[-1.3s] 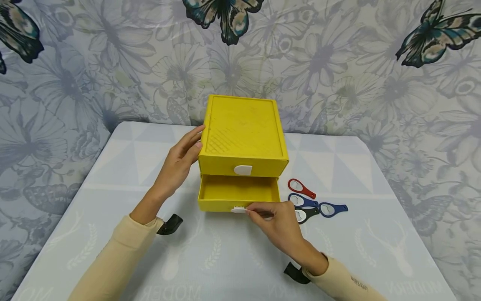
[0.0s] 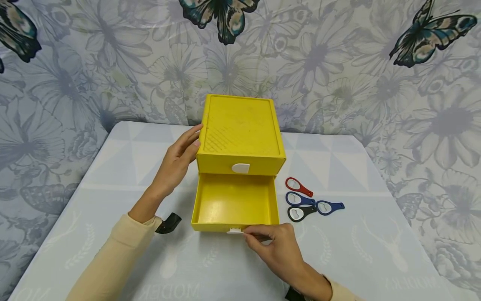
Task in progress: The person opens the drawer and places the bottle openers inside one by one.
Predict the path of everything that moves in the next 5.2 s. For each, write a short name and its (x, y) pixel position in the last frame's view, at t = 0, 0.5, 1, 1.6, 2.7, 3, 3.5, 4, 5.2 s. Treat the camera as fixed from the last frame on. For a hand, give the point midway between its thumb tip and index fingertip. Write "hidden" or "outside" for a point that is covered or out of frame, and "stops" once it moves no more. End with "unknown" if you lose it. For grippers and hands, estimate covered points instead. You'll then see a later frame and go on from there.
blue bottle opener: (329, 207) (329, 207) (329, 207) hidden (329, 207) (330, 207) (330, 208) (330, 207) (313, 192)
right hand: (242, 238) (245, 241) (272, 236) (300, 214) (332, 209) (333, 208) (333, 210) (334, 210) (317, 196)

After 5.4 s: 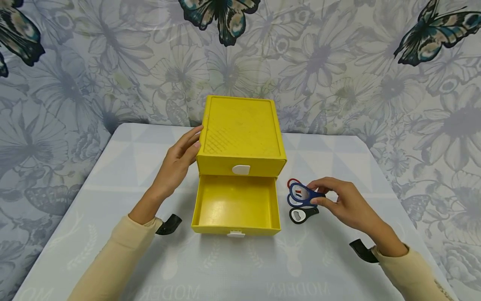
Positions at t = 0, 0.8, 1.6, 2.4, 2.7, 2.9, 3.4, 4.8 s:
blue bottle opener: (307, 194) (265, 199) (232, 202) (222, 207) stops
right hand: (311, 197) (269, 202) (235, 206) (224, 209) (220, 206) (222, 206) (241, 204) (291, 206)

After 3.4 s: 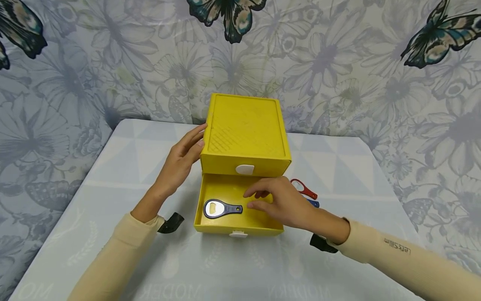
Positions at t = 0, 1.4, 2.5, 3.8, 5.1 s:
black bottle opener: (305, 217) (305, 217) (305, 215) (305, 215) (298, 195)
right hand: (245, 204) (295, 207) (304, 221) (302, 224) (294, 205)

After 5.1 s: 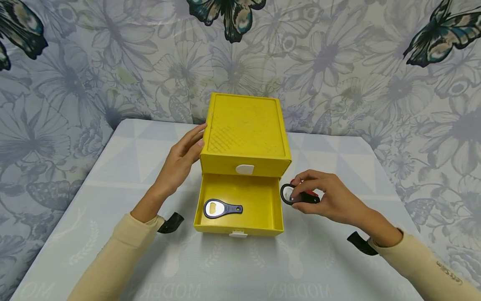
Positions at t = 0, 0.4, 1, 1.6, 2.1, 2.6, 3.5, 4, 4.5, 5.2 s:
black bottle opener: (298, 196) (288, 196) (269, 199) (251, 201) (249, 198) (251, 196) (254, 191) stops
right hand: (294, 205) (283, 208) (264, 209) (246, 212) (243, 206) (250, 202) (257, 244) (247, 248) (246, 241) (246, 223)

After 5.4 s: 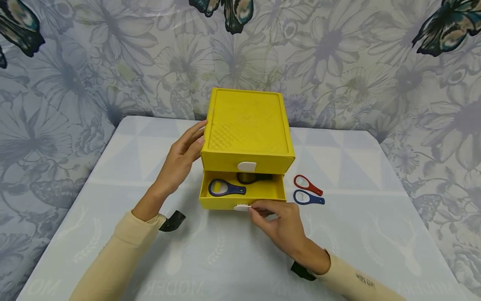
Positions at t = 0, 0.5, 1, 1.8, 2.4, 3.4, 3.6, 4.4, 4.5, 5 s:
yellow middle drawer with white handle: (243, 193) (243, 181) (239, 175) (243, 177) stops
yellow bottom drawer with white handle: hidden hidden (237, 188) (237, 188) (236, 189) (241, 199) (241, 202) (239, 210) (239, 211) (239, 214)
right hand: (249, 211) (251, 190) (251, 179) (249, 192) (246, 194) (246, 216) (246, 222) (245, 244) (245, 246) (244, 252)

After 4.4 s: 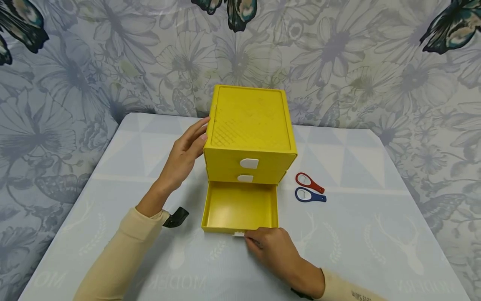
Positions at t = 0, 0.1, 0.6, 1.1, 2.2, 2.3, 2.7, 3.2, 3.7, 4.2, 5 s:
red bottle opener: (309, 182) (309, 182) (309, 182) (309, 182) (309, 182) (309, 182) (308, 181) (308, 181) (309, 180) (307, 188) (275, 204)
right hand: (245, 242) (245, 245) (243, 250) (258, 242) (309, 185) (309, 184) (307, 184) (304, 186) (306, 185) (306, 196) (273, 212)

